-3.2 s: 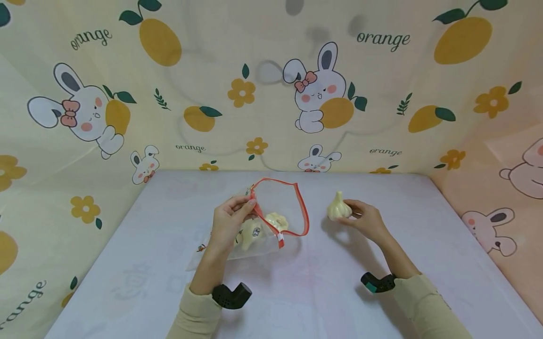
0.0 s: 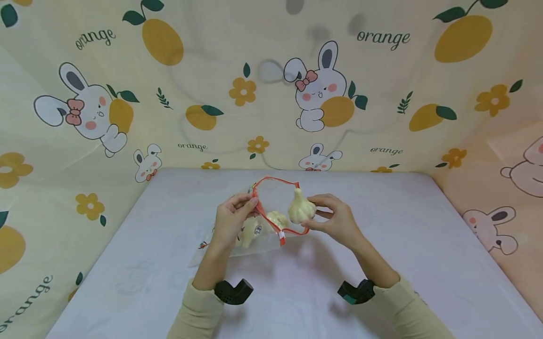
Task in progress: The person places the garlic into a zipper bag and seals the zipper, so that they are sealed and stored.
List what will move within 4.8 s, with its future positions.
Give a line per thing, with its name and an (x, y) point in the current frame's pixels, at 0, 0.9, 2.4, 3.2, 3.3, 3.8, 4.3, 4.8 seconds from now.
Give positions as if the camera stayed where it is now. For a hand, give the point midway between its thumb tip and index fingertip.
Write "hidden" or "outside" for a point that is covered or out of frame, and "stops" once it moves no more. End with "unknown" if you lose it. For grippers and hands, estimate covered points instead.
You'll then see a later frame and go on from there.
garlic bulb: (301, 209) (286, 211) (272, 202) (256, 204) (256, 204) (256, 204) (256, 204) hidden
right hand: (309, 212) (296, 214) (289, 210) (311, 212) (314, 213) (313, 221) (310, 229) (312, 227)

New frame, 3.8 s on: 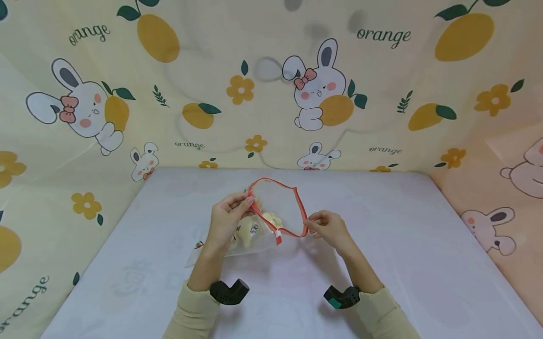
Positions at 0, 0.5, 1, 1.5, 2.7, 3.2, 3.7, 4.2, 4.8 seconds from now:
left hand: (258, 199) (260, 199) (267, 203) (276, 208) (292, 222) (301, 232) (301, 232) (301, 228) (305, 244)
right hand: (311, 221) (308, 229) (310, 227) (312, 224) (314, 223) (314, 224) (315, 227) (316, 246) (321, 262)

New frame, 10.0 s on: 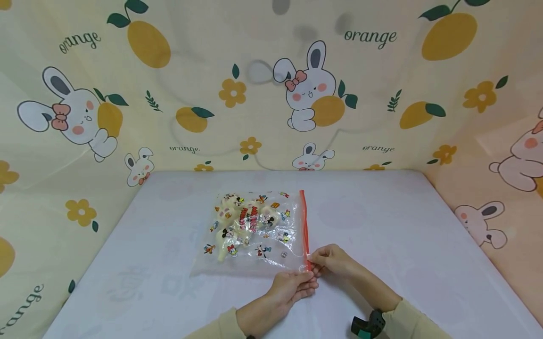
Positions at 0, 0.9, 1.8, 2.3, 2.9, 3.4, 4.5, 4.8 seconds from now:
right hand: (312, 262) (311, 260) (312, 257) (311, 256) (310, 253) (310, 251) (309, 247) (309, 246)

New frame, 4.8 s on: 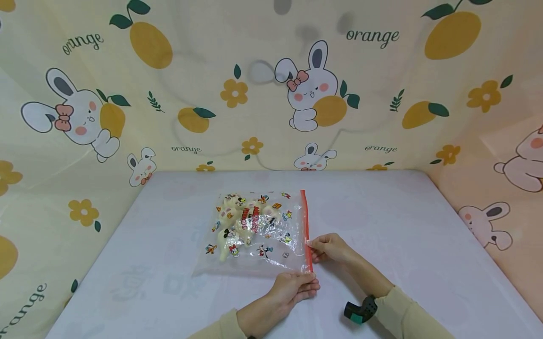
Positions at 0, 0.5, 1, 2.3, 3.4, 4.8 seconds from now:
right hand: (311, 247) (311, 245) (311, 242) (310, 236) (310, 233) (309, 226)

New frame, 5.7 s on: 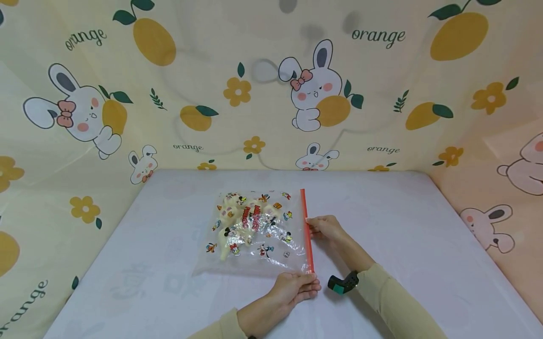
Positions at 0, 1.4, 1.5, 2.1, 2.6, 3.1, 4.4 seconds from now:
left hand: (323, 276) (323, 276) (323, 276) (320, 273) (322, 266) (322, 267) (322, 261)
right hand: (310, 223) (310, 219) (310, 219) (311, 214) (312, 210) stops

